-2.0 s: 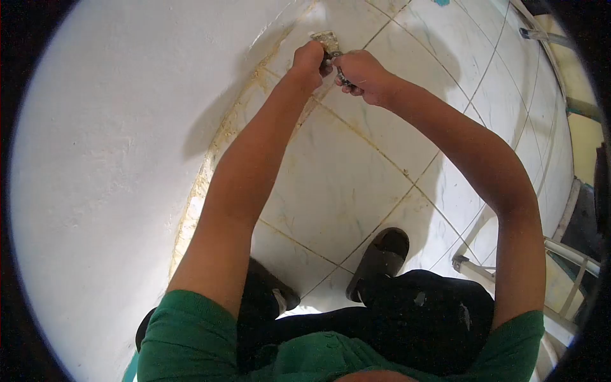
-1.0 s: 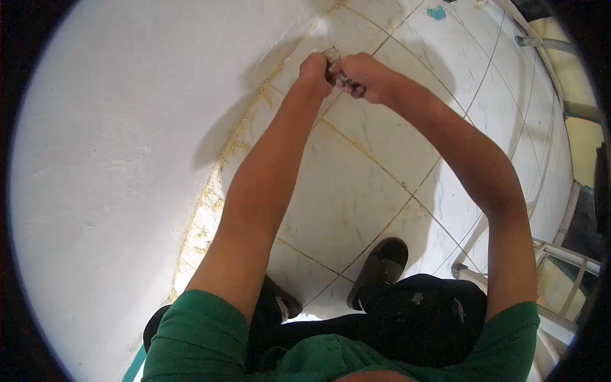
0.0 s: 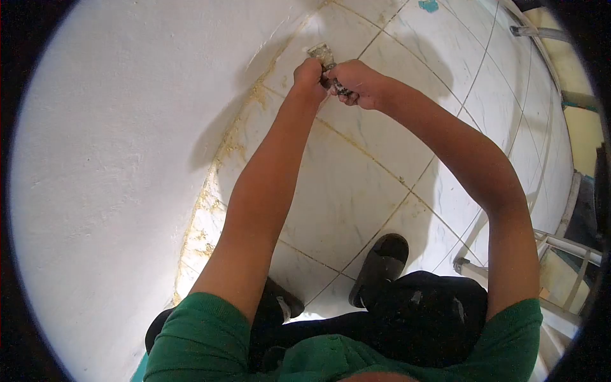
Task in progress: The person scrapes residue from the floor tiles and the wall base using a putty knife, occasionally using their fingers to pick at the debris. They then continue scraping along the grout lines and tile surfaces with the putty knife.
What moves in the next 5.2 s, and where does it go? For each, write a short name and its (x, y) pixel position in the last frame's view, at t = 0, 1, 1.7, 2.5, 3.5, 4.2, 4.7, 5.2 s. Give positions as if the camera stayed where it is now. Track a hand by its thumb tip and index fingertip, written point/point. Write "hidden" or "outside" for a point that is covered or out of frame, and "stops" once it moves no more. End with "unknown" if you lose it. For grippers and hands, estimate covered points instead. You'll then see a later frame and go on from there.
right hand: (325, 73)/(327, 83) (322, 70)/(323, 78) (320, 66)/(321, 73) (327, 75)/(326, 83) (327, 78)/(329, 72) (332, 78)/(329, 70) (326, 72)/(325, 67) (324, 75)/(324, 71)

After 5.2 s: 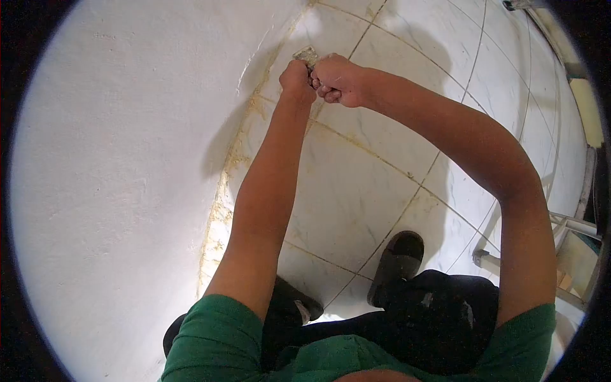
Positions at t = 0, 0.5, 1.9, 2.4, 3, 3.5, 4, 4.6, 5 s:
putty knife with black handle: (312, 69) (312, 71) (306, 64) (309, 66) (308, 63) (333, 28) (318, 42) (311, 48) (319, 60)
left hand: (306, 67)/(308, 68) (306, 67)/(308, 69) (305, 61)/(310, 62) (305, 62)/(311, 64) (304, 59)/(307, 64) (307, 84)/(322, 87) (307, 99)/(316, 103) (292, 115)/(299, 119) (287, 121)/(295, 123)
right hand: (312, 79)/(312, 75) (312, 79)/(311, 79) (308, 78)/(312, 66) (310, 83)/(312, 72) (310, 74)/(311, 75) (346, 43)/(342, 30) (340, 55)/(324, 41) (332, 55)/(327, 49) (341, 58)/(327, 56)

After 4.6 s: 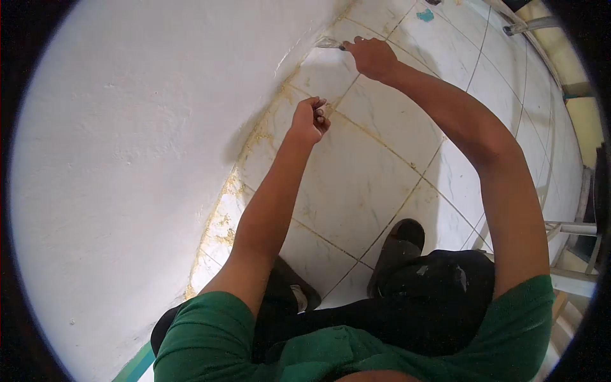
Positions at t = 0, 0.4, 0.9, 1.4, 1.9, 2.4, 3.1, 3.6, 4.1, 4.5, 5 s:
putty knife with black handle: (342, 47) (347, 57) (329, 79) (320, 83) (314, 74) (311, 76) (307, 70) (309, 76) (314, 72) stops
left hand: (319, 98)/(324, 102) (314, 103)/(320, 105) (318, 87)/(332, 93) (317, 82)/(317, 86) (308, 72)/(311, 75) (306, 75)/(309, 77) (307, 74)/(310, 76) (307, 77)/(309, 79) (309, 68)/(314, 69) stops
right hand: (357, 54)/(353, 49) (364, 56)/(352, 55) (336, 81)/(338, 90) (318, 93)/(317, 99) (308, 79)/(309, 80) (305, 81)/(302, 80) (301, 81)/(297, 80) (303, 87)/(302, 87) (310, 80)/(310, 82) (310, 78)/(311, 80) (307, 76)/(307, 76)

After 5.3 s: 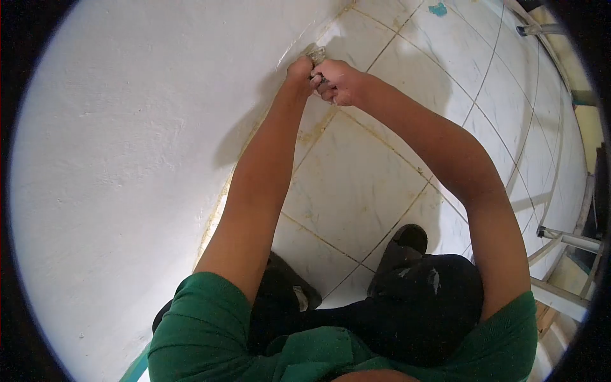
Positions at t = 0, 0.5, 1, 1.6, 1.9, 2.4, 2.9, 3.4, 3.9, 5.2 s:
putty knife with black handle: (317, 66) (317, 69) (319, 74) (315, 68) (318, 78) (317, 78) (318, 68) (370, 107) (394, 112) (419, 42)
left hand: (311, 62)/(315, 63) (312, 62)/(316, 62) (316, 73)/(320, 72) (313, 65)/(317, 67) (314, 72)/(318, 77) (312, 71)/(315, 74) (313, 62)/(316, 65) (362, 98)/(366, 105) (387, 107)/(388, 114) (370, 90)/(373, 103)
right hand: (312, 76)/(313, 76) (311, 79)/(312, 78) (313, 86)/(313, 85) (309, 79)/(308, 77) (313, 90)/(312, 89) (312, 90)/(311, 89) (314, 71)/(315, 74) (372, 131)/(376, 137) (401, 136)/(402, 139) (425, 58)/(429, 58)

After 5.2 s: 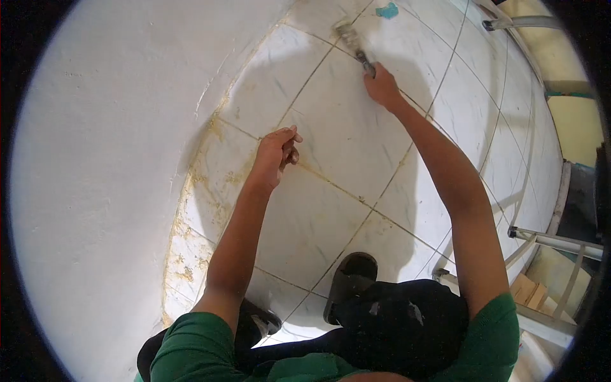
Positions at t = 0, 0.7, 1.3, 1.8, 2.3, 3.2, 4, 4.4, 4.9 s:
putty knife with black handle: (359, 53) (382, 47) (375, 51) (353, 59) (295, 145) (205, 229) (217, 166) (229, 155) (235, 156)
left hand: (292, 126)/(296, 140) (309, 122)/(312, 138) (316, 127)/(318, 142) (329, 138)/(330, 151) (282, 136)/(305, 138) (209, 222)/(213, 225) (223, 158)/(228, 161) (232, 146)/(236, 149) (236, 146)/(239, 148)
right hand: (365, 72)/(372, 71) (382, 63)/(387, 66) (377, 68)/(380, 74) (365, 78)/(362, 76) (317, 161)/(322, 167) (298, 213)/(307, 204) (221, 202)/(209, 175) (231, 192)/(222, 174) (238, 191)/(231, 182)

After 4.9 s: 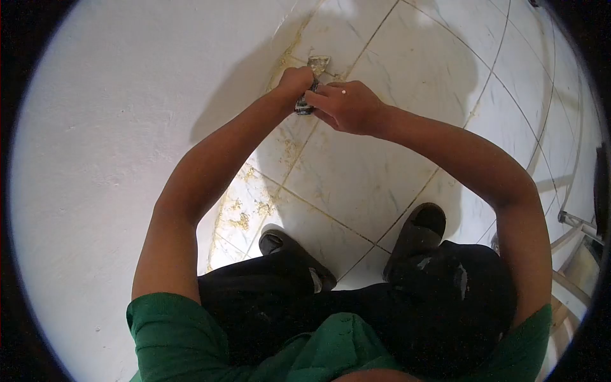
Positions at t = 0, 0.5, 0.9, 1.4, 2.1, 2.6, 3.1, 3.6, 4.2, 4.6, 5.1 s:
putty knife with black handle: (312, 84) (303, 87) (300, 74) (304, 80) (306, 83) (335, 51) (325, 58) (323, 69) (320, 78) (318, 77) (314, 77)
left hand: (311, 78)/(313, 83) (301, 80)/(305, 86) (300, 71)/(307, 77) (304, 73)/(303, 78) (302, 75)/(309, 76) (316, 79)/(324, 95) (314, 101)/(314, 112) (310, 98)/(310, 108) (322, 104)/(315, 107) (313, 107)/(303, 102) (300, 103)/(309, 69)
right hand: (318, 113)/(313, 101) (316, 111)/(303, 97) (311, 104)/(293, 82) (319, 107)/(307, 90) (309, 84)/(314, 109) (343, 60)/(352, 70) (339, 70)/(348, 77) (339, 78)/(348, 83) (334, 87)/(346, 94) (332, 89)/(340, 93) (332, 90)/(340, 93)

